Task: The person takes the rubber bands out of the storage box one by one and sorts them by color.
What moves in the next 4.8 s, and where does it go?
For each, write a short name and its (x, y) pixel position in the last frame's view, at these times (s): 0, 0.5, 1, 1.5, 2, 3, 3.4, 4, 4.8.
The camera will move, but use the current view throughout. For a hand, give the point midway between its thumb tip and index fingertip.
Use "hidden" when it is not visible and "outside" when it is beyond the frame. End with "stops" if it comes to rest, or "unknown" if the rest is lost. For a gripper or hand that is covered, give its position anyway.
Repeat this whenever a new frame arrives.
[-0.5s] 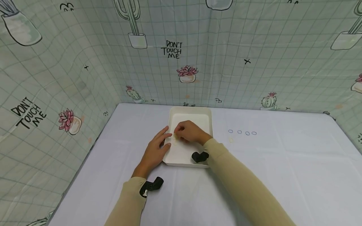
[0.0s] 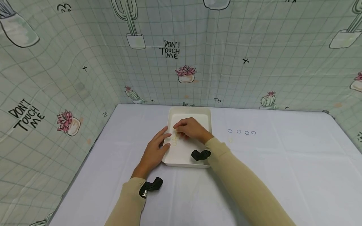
yellow rubber band: (176, 131) (184, 124) (199, 122) (212, 125) (228, 128) (240, 137) (239, 138) stops
right hand: (177, 129) (186, 122) (200, 120) (213, 123) (228, 126) (241, 136) (240, 137) (241, 138) (244, 134)

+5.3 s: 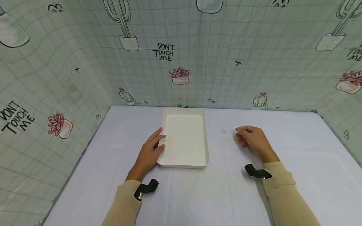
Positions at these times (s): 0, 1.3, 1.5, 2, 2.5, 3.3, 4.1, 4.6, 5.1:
yellow rubber band: (170, 139) (170, 139) (170, 139) (170, 139) (170, 139) (170, 138) (172, 134) (177, 130) (184, 130)
right hand: (237, 129) (198, 121) (191, 120) (176, 127) (170, 136) (172, 136) (174, 132) (178, 129) (186, 130)

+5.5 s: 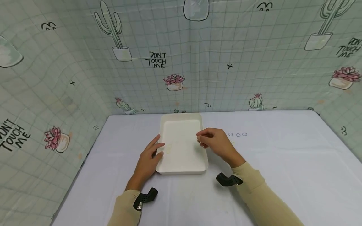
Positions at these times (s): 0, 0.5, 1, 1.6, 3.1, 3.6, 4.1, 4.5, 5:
yellow rubber band: (197, 137) (219, 137) (231, 136) (239, 139) (240, 140) stops
right hand: (198, 136) (220, 137) (232, 134) (240, 136) (242, 136) (241, 138) (241, 137) (244, 134) (240, 131)

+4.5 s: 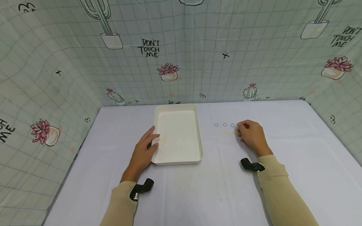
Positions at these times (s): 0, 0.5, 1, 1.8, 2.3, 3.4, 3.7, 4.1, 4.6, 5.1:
right hand: (238, 125) (234, 122) (221, 120) (191, 122) (183, 122) (169, 126) (168, 128) (167, 133) (167, 136) (168, 137)

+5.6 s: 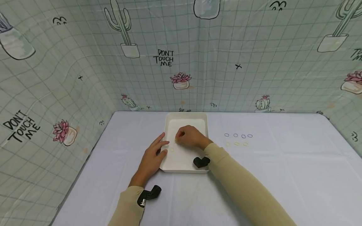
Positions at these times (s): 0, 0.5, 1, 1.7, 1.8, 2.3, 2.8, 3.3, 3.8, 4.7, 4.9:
yellow rubber band: (176, 141) (179, 135) (179, 129) (193, 127) (197, 127) (215, 129) (231, 131) (244, 134) (254, 139) stops
right hand: (179, 139) (181, 134) (181, 129) (194, 127) (199, 127) (216, 129) (231, 131) (244, 133) (255, 137) (253, 139) (252, 139)

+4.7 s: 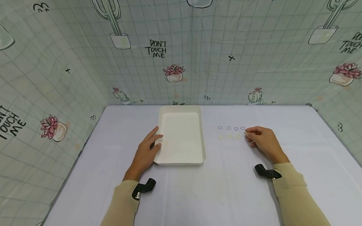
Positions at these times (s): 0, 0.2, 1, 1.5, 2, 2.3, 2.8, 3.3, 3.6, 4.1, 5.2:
right hand: (246, 132) (245, 132) (246, 133) (247, 131) (246, 128) (239, 127) (221, 124) (205, 121) (197, 120) (183, 122) (169, 138)

